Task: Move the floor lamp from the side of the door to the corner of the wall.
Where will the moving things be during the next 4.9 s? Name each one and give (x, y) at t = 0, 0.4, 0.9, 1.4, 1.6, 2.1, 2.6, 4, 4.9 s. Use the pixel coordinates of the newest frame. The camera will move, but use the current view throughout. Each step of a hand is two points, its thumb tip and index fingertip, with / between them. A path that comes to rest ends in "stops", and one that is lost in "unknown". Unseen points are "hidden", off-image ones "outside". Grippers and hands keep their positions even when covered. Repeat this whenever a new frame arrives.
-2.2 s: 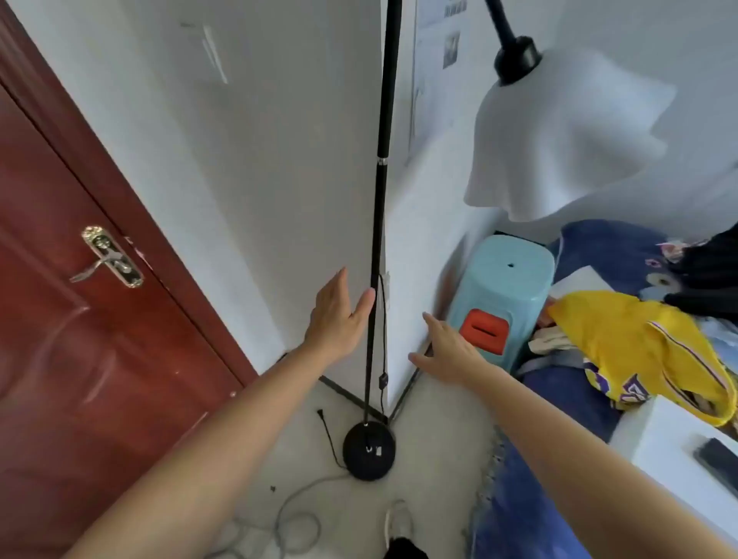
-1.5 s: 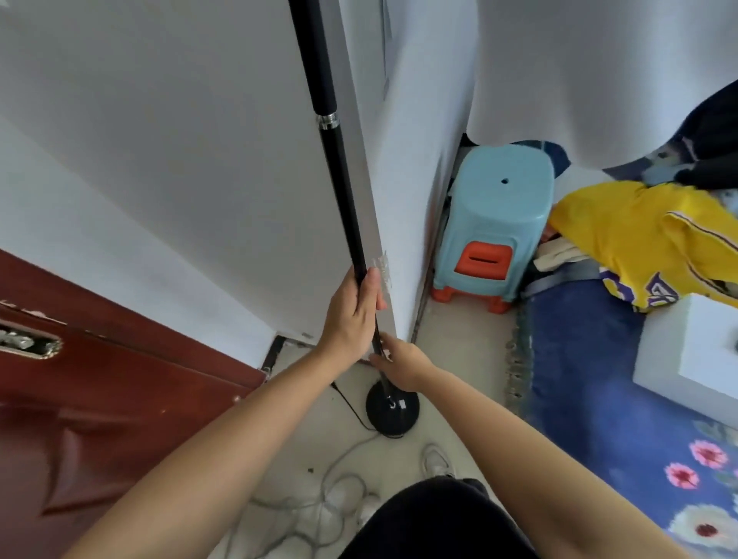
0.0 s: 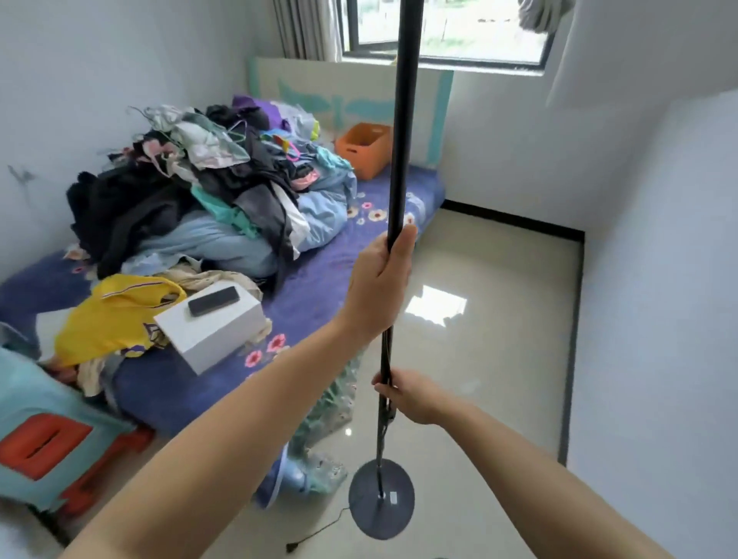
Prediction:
black floor lamp with white shade: (397, 213) (502, 134) (570, 108) (583, 92) (580, 70) (571, 49) (609, 46) (628, 74) (631, 77)
black power cord with switch: (390, 413) (467, 321) (488, 262) (519, 225) (528, 206) (532, 166) (553, 143) (587, 132) (586, 161)
left hand: (410, 232)/(396, 263) (515, 146)/(496, 174) (566, 117)/(547, 139) (590, 99)/(573, 116) (588, 75)/(569, 99) (574, 51)/(558, 68) (605, 47)/(593, 60) (628, 70)/(618, 79) (627, 81)/(619, 92)
right hand: (376, 384)/(378, 388) (461, 292)/(462, 300) (496, 240)/(494, 247) (518, 211)/(516, 218) (524, 191)/(525, 194) (533, 151)/(533, 155) (564, 123)/(560, 126) (601, 108)/(600, 112) (605, 127)/(602, 131)

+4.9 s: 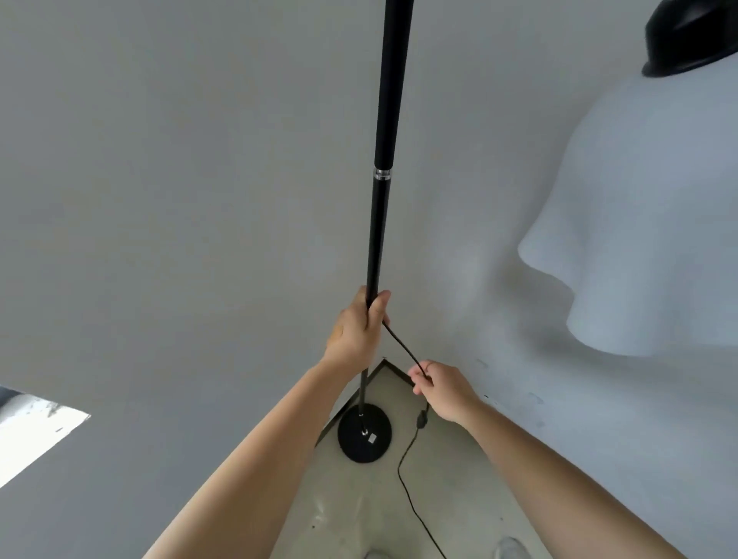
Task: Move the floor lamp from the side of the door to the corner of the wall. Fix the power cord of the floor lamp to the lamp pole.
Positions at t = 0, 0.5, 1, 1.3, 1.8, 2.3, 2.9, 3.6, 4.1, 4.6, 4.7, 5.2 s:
black floor lamp with white shade: (374, 271) (383, 289) (383, 289) (383, 289) (383, 289) (499, 352) (413, 266) (391, 274) (393, 271) (381, 259) (382, 259) (378, 289)
black power cord with switch: (422, 418) (449, 433) (480, 484) (466, 516) (449, 495) (393, 477) (390, 417) (362, 403) (365, 401) (367, 403) (367, 405) (417, 438)
left hand: (381, 290)/(381, 315) (420, 348)/(374, 329) (461, 426)/(469, 434) (455, 460)/(468, 471) (455, 461)/(453, 471) (436, 393)/(437, 378) (391, 349)/(387, 350) (375, 351)/(373, 359) (375, 359)/(375, 354) (372, 363)/(366, 350) (369, 364)/(367, 360) (385, 385)/(398, 402)
right hand: (414, 373)/(408, 376) (441, 428)/(438, 441) (463, 473)/(471, 478) (462, 531)/(469, 552) (479, 539)/(472, 551) (518, 353)/(510, 354) (402, 295)/(396, 288) (377, 303)/(374, 295) (389, 324)/(386, 315) (390, 339)/(396, 313) (399, 346)/(406, 321) (401, 440)/(406, 434)

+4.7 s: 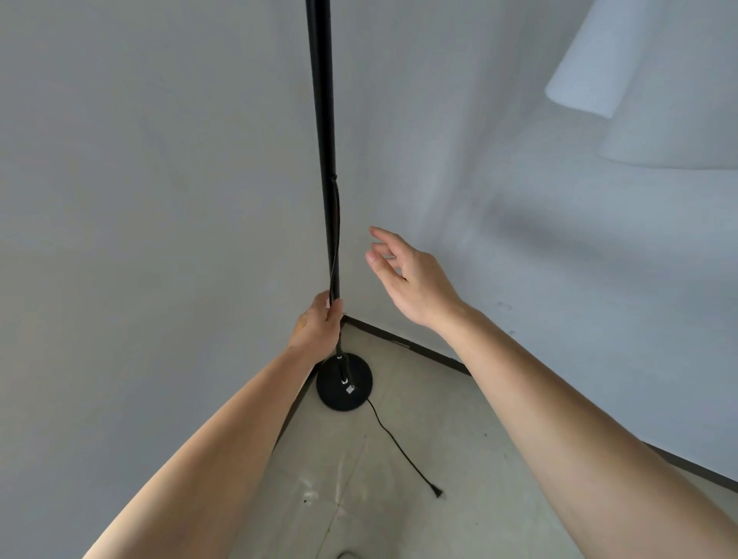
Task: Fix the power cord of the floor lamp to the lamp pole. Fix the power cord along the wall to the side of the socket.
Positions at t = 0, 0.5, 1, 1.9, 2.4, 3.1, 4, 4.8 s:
black floor lamp with white shade: (327, 159) (310, 308) stops
black power cord with switch: (343, 346) (407, 365) (437, 355) (478, 326) (460, 357) (424, 314) (406, 345) (396, 339)
left hand: (335, 298)/(332, 297) (360, 312)/(379, 329) (393, 312)/(386, 322) (502, 335)/(512, 344) (515, 389)/(506, 396) (496, 352)/(496, 357) (484, 362)/(483, 368) (452, 338)/(460, 340)
right hand: (370, 253)/(371, 228) (389, 374)/(392, 367) (509, 405)/(507, 431) (589, 422)/(598, 440) (540, 423)/(534, 429) (501, 384)/(501, 393) (483, 383)/(476, 391) (502, 387)/(500, 395)

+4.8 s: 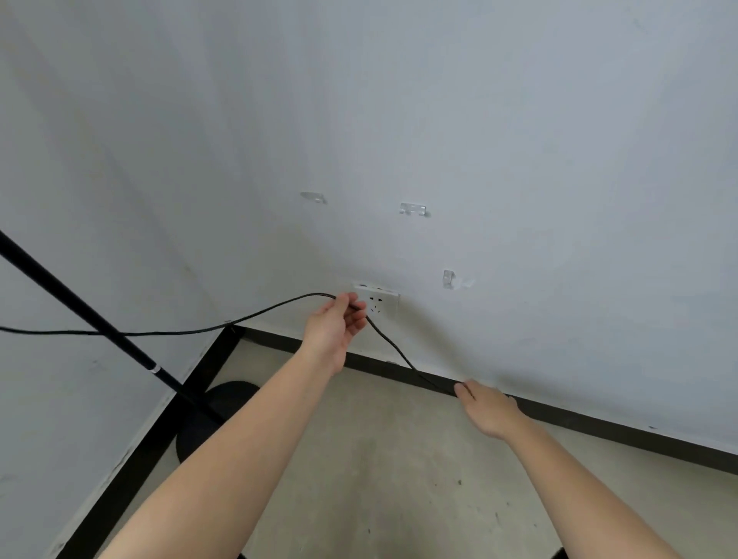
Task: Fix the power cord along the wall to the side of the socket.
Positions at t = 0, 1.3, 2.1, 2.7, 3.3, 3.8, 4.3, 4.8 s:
black power cord with switch: (248, 317) (199, 270) (192, 255) (181, 230) (194, 236) (199, 234) (237, 259) (249, 265)
left hand: (344, 298)/(357, 300) (302, 205)/(306, 210) (302, 203)/(301, 202) (301, 196)/(306, 203) (305, 198)/(303, 199) (306, 198)/(300, 193) (327, 202)/(332, 212) (392, 210)/(394, 216)
right hand: (457, 383)/(459, 400) (345, 190)/(348, 205) (328, 197)/(331, 204) (340, 204)/(341, 212) (341, 240)/(340, 239) (373, 281)/(373, 284) (436, 253)/(430, 261) (418, 234)/(416, 246)

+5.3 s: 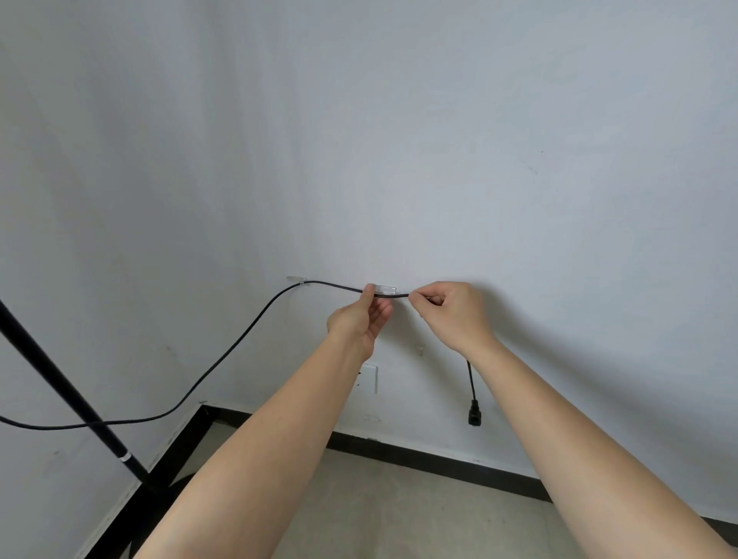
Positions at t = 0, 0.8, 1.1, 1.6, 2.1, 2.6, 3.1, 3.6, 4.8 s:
black power cord with switch: (240, 339) (243, 340) (244, 339) (247, 337) (251, 333) (253, 332) (255, 329) stops
left hand: (375, 287)/(381, 300) (380, 291)/(378, 294) (377, 289)/(372, 292) (380, 297)/(383, 308) (416, 343)/(414, 345) (420, 345)/(416, 349) (414, 347)/(416, 351) (423, 344)/(422, 347) (415, 358)/(414, 357)
right hand: (414, 296)/(409, 303) (415, 298)/(416, 307) (405, 314)/(401, 320) (422, 387)/(418, 394) (418, 387)/(418, 378) (424, 380)/(421, 379) (436, 382)/(435, 378) (439, 375)/(435, 375) (434, 383)/(428, 387)

